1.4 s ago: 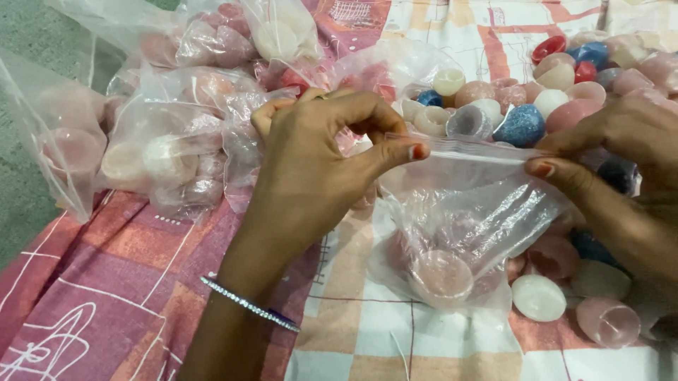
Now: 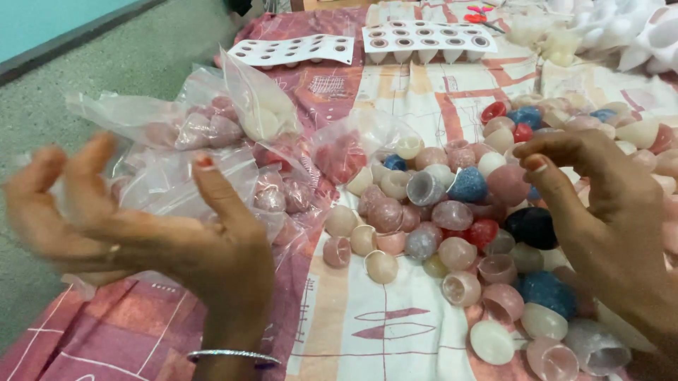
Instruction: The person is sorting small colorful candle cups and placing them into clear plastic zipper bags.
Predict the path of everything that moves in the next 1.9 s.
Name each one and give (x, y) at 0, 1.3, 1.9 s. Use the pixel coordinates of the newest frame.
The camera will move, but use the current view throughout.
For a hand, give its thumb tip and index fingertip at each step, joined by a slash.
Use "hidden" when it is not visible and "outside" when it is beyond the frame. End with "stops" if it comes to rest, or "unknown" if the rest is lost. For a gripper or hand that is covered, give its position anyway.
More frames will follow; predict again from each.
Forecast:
translucent grey candle cup: (425, 188) (424, 194) (400, 251)
blue glitter candle cup: (467, 184) (467, 184) (459, 238)
left hand: (179, 187)/(91, 198) (430, 198)/(416, 164) (430, 264)/(410, 235)
right hand: (533, 163)/(529, 149) (468, 221)/(459, 165) (459, 294)/(440, 216)

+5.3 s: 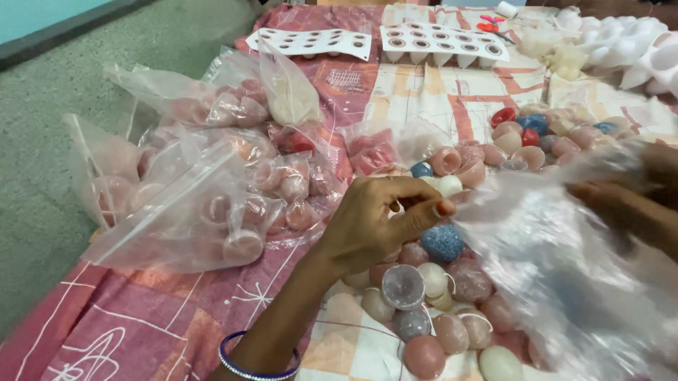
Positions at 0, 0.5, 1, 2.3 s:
empty clear zipper bag: (567, 254) (382, 160) (401, 172) (387, 182)
left hand: (446, 209)/(433, 207) (335, 133)/(325, 156) (417, 192)/(401, 145) (406, 236)/(405, 229)

